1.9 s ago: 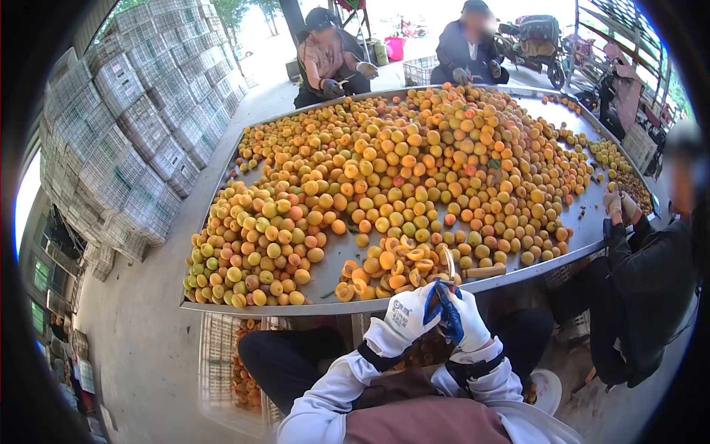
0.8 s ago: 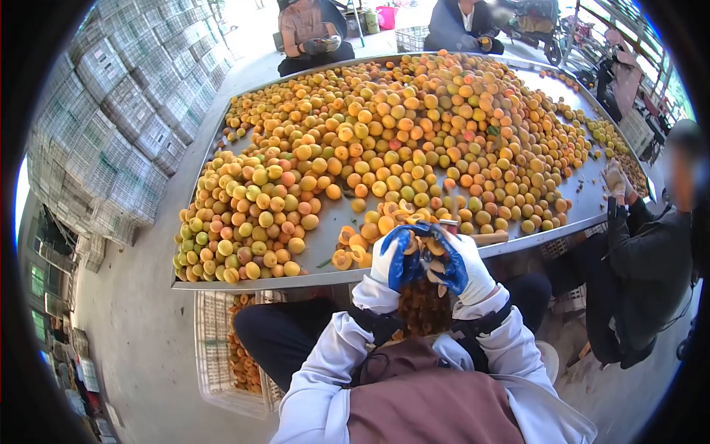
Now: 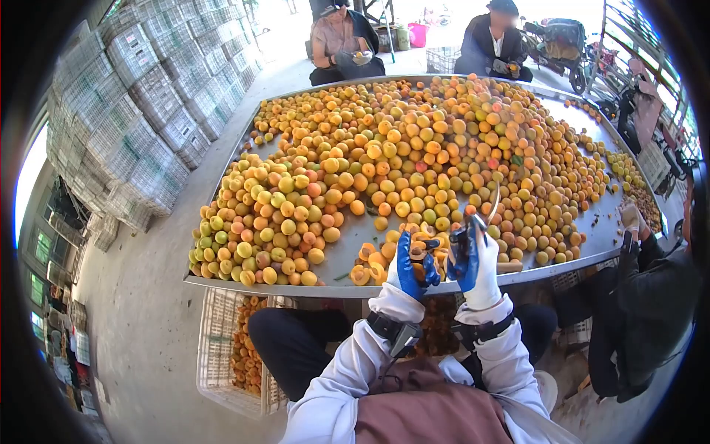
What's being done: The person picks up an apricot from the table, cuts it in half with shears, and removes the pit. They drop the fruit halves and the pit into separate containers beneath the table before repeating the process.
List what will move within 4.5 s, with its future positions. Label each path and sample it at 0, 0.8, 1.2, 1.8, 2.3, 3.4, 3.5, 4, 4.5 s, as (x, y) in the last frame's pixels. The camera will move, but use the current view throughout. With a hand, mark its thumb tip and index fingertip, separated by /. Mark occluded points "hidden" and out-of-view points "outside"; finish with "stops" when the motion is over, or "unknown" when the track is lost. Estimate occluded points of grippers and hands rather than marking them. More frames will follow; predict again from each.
curved-blade cutting shears: (480, 222) (509, 253) (517, 261) (517, 241) (534, 259) (530, 253) (532, 250) (537, 252) (538, 262)
left hand: (404, 237)/(429, 245) (463, 262)/(466, 251) (472, 280)/(474, 257) (480, 295)/(485, 278) (476, 272)/(478, 269) (478, 250)/(485, 268) (481, 254)/(489, 268) (509, 288)/(506, 273) (495, 258)/(507, 265)
right hand: (476, 223)/(461, 232) (478, 252)/(475, 249) (497, 254)/(484, 259) (509, 235)/(504, 258) (523, 253)/(503, 272) (513, 242)/(503, 248) (518, 244)/(510, 248) (524, 242)/(522, 256) (521, 250)/(517, 241)

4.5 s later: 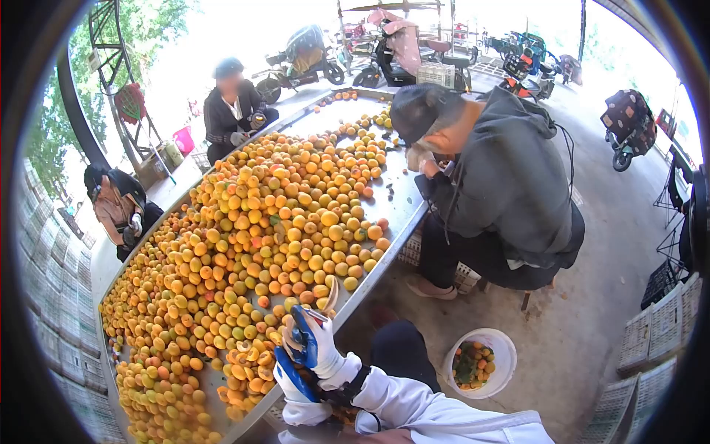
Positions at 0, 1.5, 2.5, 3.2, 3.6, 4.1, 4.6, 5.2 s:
curved-blade cutting shears: (324, 312) (306, 323) (268, 356) (282, 346) (299, 333) (308, 320) (329, 315) (305, 335)
left hand: (276, 349)/(297, 340) (306, 364)/(291, 358) (250, 352)/(252, 341) unknown
right hand: (296, 320)/(288, 314) (287, 324)/(297, 350) (261, 363)/(265, 358) (267, 352)/(278, 358) (285, 340)/(290, 343) (301, 332)/(299, 325) (323, 329)/(318, 322) (305, 348)/(302, 341)

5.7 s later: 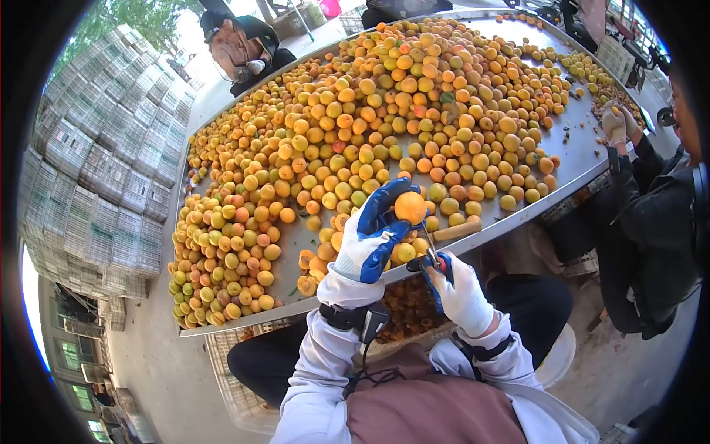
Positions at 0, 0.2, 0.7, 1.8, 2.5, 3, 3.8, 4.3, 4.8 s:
curved-blade cutting shears: (433, 254) (435, 254) (441, 253) (440, 265) (477, 247) (437, 240) (440, 233) (514, 214) (502, 223)
orange apricot: (409, 208) (414, 212) (420, 211) (444, 227) (439, 248) (416, 223) (362, 239) (428, 251) hidden
left hand: (407, 221)/(405, 185) (414, 227)/(410, 192) (426, 231)/(416, 191) (444, 225)/(449, 220) (446, 251)/(445, 235) (402, 224)/(430, 214) (344, 231)/(368, 219) (430, 258)/(421, 238) (419, 249)/(427, 246)
right hand: (427, 270)/(428, 266) (428, 269)/(430, 266) (432, 266)/(433, 266) (432, 265)/(422, 274) (469, 265)/(467, 240) (429, 259)/(441, 229) (408, 254)/(400, 241) (501, 200)/(473, 198) (479, 209)/(458, 207)

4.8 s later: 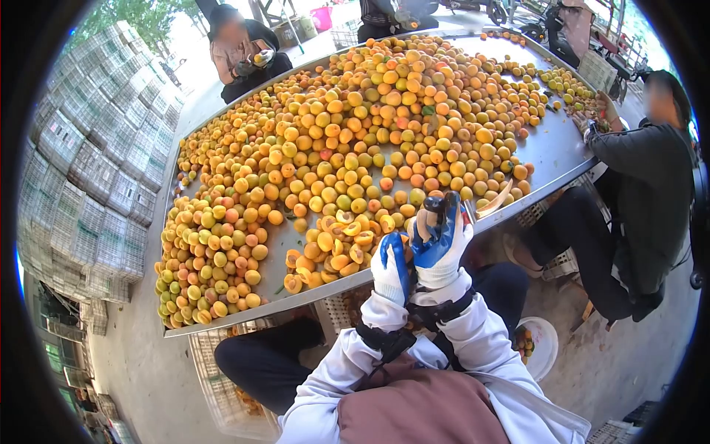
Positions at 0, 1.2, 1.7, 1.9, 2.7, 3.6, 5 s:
curved-blade cutting shears: (475, 215) (412, 208) (449, 203) (453, 196) (476, 203) (396, 249) (402, 228)
yellow apricot: hidden hidden hidden hidden (394, 161) (377, 227) (387, 257)
left hand: (400, 242)/(407, 242) (323, 214)/(319, 194) (187, 338)/(175, 327) (239, 265)/(228, 243) (398, 168)/(396, 155) (383, 238)/(380, 213) (397, 265)/(389, 242)
right hand: (453, 204)/(434, 202) (399, 210)/(398, 218) (436, 206)/(426, 201) (443, 204)/(430, 194) (462, 213)/(454, 205) (389, 268)/(386, 266) (394, 240)/(384, 244)

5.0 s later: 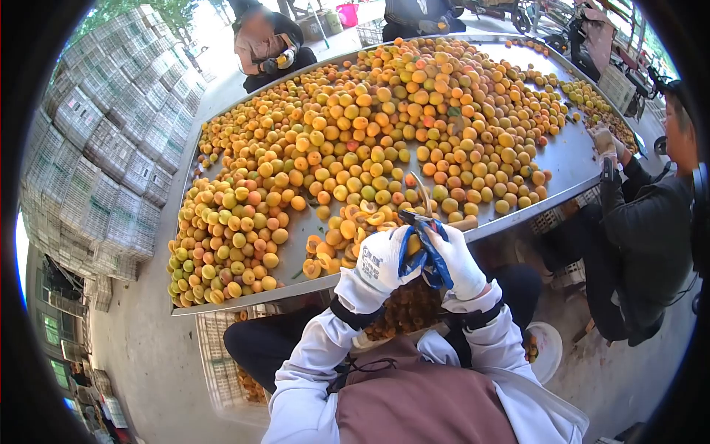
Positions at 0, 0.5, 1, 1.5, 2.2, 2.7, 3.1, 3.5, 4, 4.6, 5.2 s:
curved-blade cutting shears: (429, 218) (431, 216) (475, 207) (512, 227) (474, 206) (423, 217) (406, 231) (419, 223) (540, 211) (540, 216) (430, 237)
yellow apricot: (413, 244) (396, 223) (394, 230) (435, 267) (399, 216) (394, 227) (389, 236) hidden hidden hidden hidden
left hand: (421, 254)/(415, 230) (400, 222)/(397, 213) (380, 211)/(404, 218) (441, 249)/(433, 238) (393, 197)/(406, 203) (403, 225)/(397, 209) (387, 241)/(384, 220) (184, 321)/(182, 312) (409, 220)/(399, 189) (477, 186)/(468, 176) (398, 204)/(402, 184)
right hand: (422, 228)/(410, 232) (412, 226)/(416, 212) (449, 204)/(436, 203) (493, 213)/(474, 215) (454, 197)/(442, 207) (405, 225)/(398, 229) (390, 241)/(385, 247) (416, 234)/(421, 228) (532, 200)/(515, 211) (527, 216)/(522, 207) (422, 248)/(421, 252)

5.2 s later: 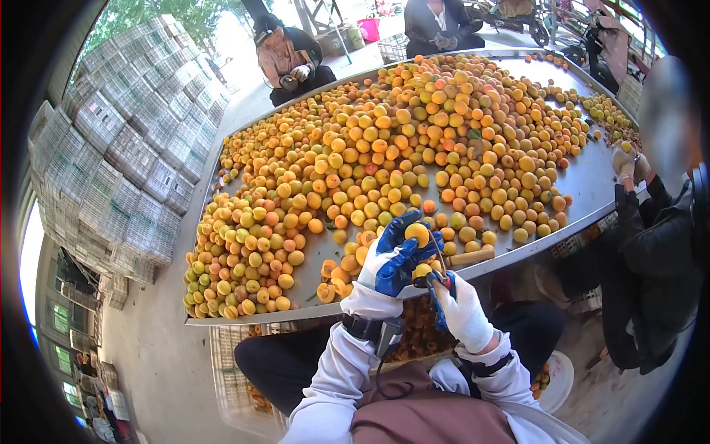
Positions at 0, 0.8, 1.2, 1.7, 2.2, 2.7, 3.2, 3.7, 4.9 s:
curved-blade cutting shears: (443, 272) (447, 266) (448, 266) (437, 267) (446, 261) (530, 248) (518, 252) (474, 260) (416, 264)
yellow apricot: (417, 234) (440, 250) (438, 253) hidden hidden hidden hidden hidden hidden
yellow-orange apricot: hidden hidden hidden hidden hidden hidden hidden (451, 269) (392, 256)
left hand: (411, 239)/(417, 217) (434, 249)/(443, 242) (447, 257)/(444, 244) (434, 248)/(439, 250) (390, 240)/(407, 230) (437, 252)/(444, 232) (434, 255)/(444, 243) (451, 286)/(456, 252) (376, 255)/(399, 245)
right hand: (434, 283)/(433, 286) (436, 270)/(427, 270) (435, 276)/(427, 277) (424, 271)/(417, 267) (428, 261)/(421, 266) (523, 245)/(503, 244) (512, 250)/(495, 255) (461, 263)/(459, 261) (407, 275)/(411, 264)

